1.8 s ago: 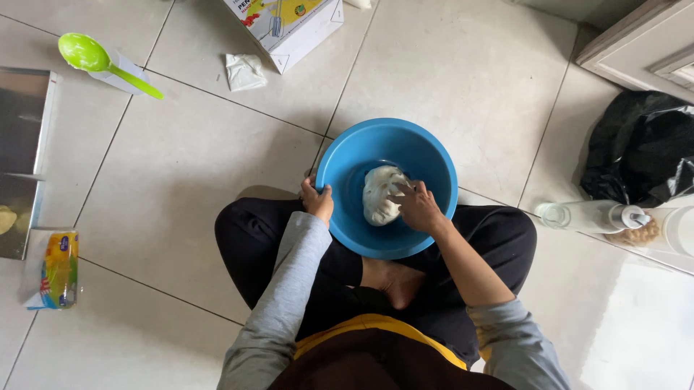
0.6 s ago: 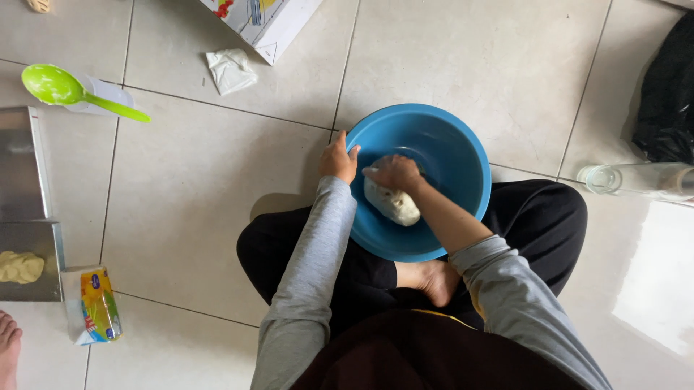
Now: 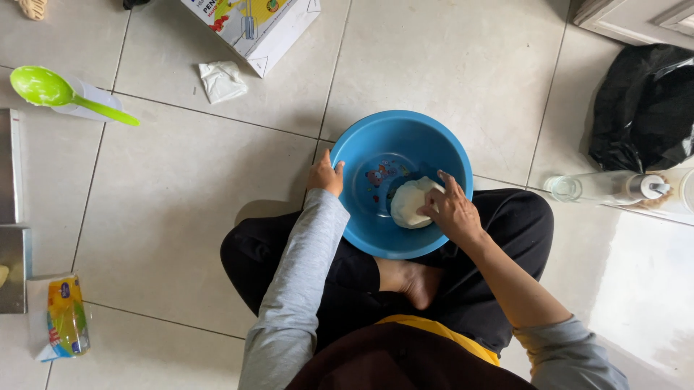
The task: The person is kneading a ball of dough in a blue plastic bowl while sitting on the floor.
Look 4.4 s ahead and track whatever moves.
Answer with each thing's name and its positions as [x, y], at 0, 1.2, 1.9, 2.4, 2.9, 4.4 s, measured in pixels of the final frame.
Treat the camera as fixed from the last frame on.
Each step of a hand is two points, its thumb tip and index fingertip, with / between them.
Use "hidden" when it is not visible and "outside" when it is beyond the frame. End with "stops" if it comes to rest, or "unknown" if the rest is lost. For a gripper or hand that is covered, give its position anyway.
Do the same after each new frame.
ball of white dough: [415, 204] [384, 213] [374, 229] [412, 206] [393, 198] [379, 228]
right hand: [415, 226]/[421, 219] [428, 216]/[438, 202] [377, 230]/[381, 216] [434, 212]/[436, 195] [365, 225]/[371, 204] [374, 251]/[385, 243]

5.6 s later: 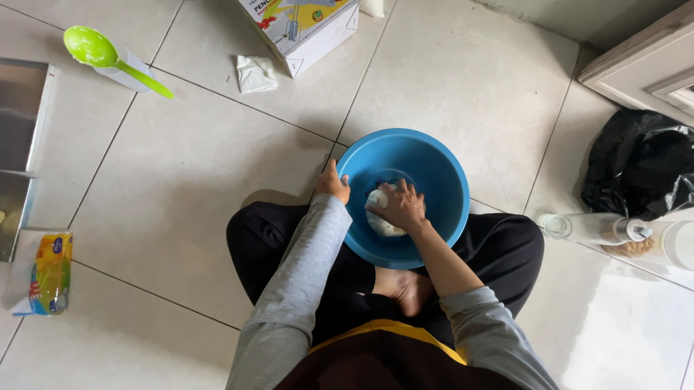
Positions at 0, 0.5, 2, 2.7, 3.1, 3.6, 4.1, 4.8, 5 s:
ball of white dough: [387, 210] [411, 227] [406, 199] [401, 200] [378, 209] [359, 244] [354, 225] [372, 220] [374, 222]
blue plastic bowl: [401, 198] [397, 197] [399, 200] [403, 198] [374, 199] [366, 221] [361, 220] [376, 211] [381, 211]
left hand: [345, 175]/[331, 160] [336, 180]/[324, 163] [351, 185]/[330, 169] [348, 185]/[330, 170] [324, 211]/[309, 193] [317, 182]/[307, 164] [310, 193]/[304, 174] [328, 182]/[316, 171] [329, 184]/[319, 172]
right hand: [366, 206]/[381, 190] [429, 218]/[442, 217] [385, 213]/[388, 187] [378, 214]/[381, 188] [359, 222]/[357, 197] [350, 274]/[342, 257] [329, 235]/[332, 224] [392, 195]/[395, 197] [383, 177]/[386, 196]

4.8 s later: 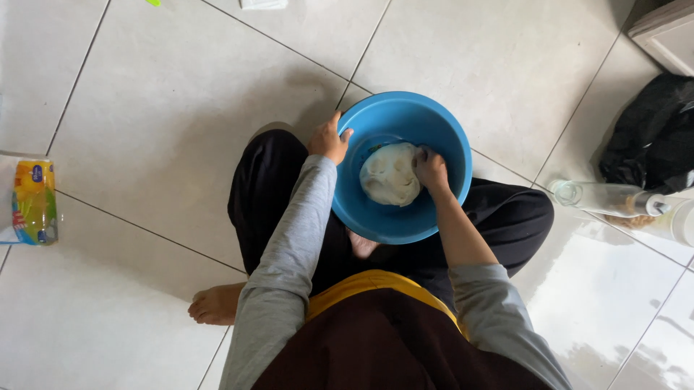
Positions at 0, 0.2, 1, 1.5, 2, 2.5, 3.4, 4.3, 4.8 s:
ball of white dough: [391, 174] [393, 177] [380, 183] [376, 180] [414, 192] [385, 174] [378, 187] stops
left hand: [350, 130]/[337, 114] [351, 132]/[340, 116] [348, 135]/[336, 118] [343, 140]/[334, 118] [341, 142]/[332, 121] [341, 144]/[333, 125] [339, 143]/[325, 128] [337, 141]/[327, 127] [350, 130]/[339, 116]
right hand: [418, 151]/[419, 151] [411, 129]/[409, 148] [366, 205]/[356, 175] [358, 173]/[368, 150] [434, 188]/[443, 164] [381, 186]/[384, 188] [389, 222]/[371, 216] [370, 198]/[391, 209] [362, 195]/[372, 166]

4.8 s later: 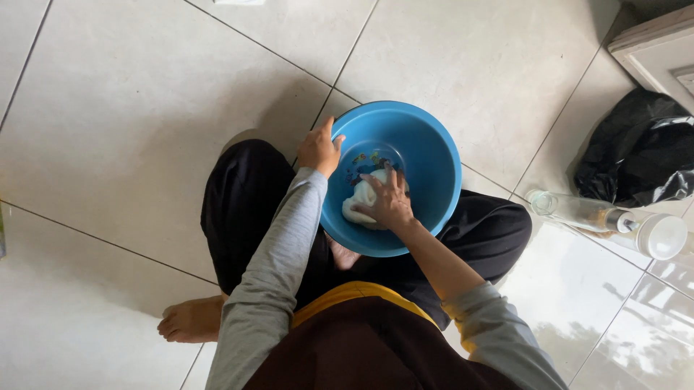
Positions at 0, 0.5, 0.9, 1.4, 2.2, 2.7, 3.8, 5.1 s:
ball of white dough: [372, 198] [378, 189] [379, 211] [371, 188] [380, 210] [379, 186] [385, 174] [367, 194]
left hand: [341, 137]/[329, 122] [332, 142]/[318, 126] [331, 146]/[316, 130] [329, 148]/[316, 132] [337, 139]/[324, 124] [335, 136]/[319, 124] [331, 141]/[320, 130] [334, 138]/[324, 119]
right hand: [352, 206]/[363, 176] [351, 180]/[362, 163] [376, 231]/[372, 209] [350, 183]/[356, 167] [378, 231]/[372, 223] [360, 167]/[359, 165] [396, 128]/[404, 140] [350, 199]/[357, 170]

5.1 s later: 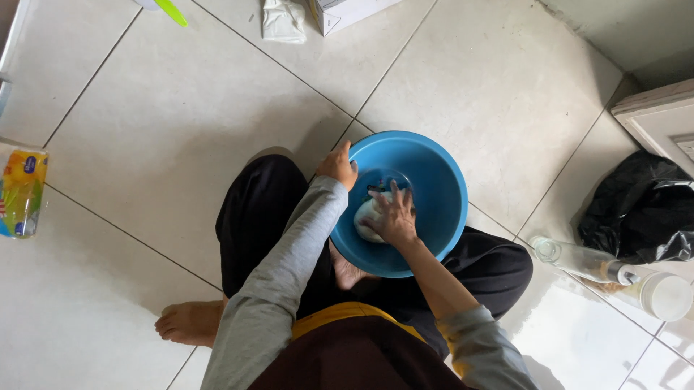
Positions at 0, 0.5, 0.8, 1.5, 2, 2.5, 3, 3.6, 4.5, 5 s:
ball of white dough: [378, 217] [379, 201] [385, 228] [400, 193] [384, 194] [385, 189] [385, 195] [380, 191] [400, 216] [384, 197]
right hand: [362, 220]/[372, 193] [358, 185]/[384, 177] [375, 234]/[383, 217] [423, 198]/[431, 189] [373, 185]/[376, 195] [373, 191]/[376, 181] [388, 218]/[384, 209] [356, 173]/[372, 167] [411, 227]/[409, 188] [391, 178]/[393, 164]

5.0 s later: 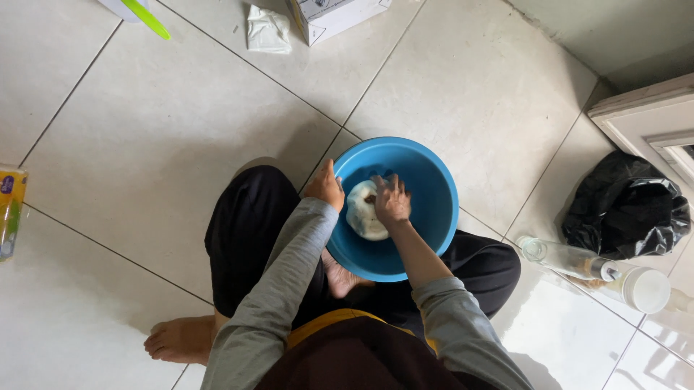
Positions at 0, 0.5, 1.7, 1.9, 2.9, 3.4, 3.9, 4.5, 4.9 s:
ball of white dough: [371, 210] [371, 245] [385, 226] [383, 217] [383, 224] [380, 221] [371, 232] [381, 244] [366, 225]
blue plastic bowl: [390, 209] [391, 211] [398, 222] [393, 211] [386, 215] [389, 217] [392, 216] [389, 213] [386, 216]
left hand: [338, 179]/[330, 163] [335, 182]/[323, 164] [372, 164]/[370, 148] [356, 160]/[349, 143] [347, 170]/[333, 159] [346, 172]/[335, 159] [346, 171]/[335, 158] [345, 170]/[333, 156] [344, 173]/[331, 161]
right hand: [378, 191]/[379, 177] [365, 244]/[368, 231] [371, 251]/[373, 244] [376, 244]/[374, 236] [420, 216]/[423, 203] [388, 186]/[390, 197] [331, 220]/[338, 223] [381, 251]/[385, 221] [345, 225]/[353, 203]

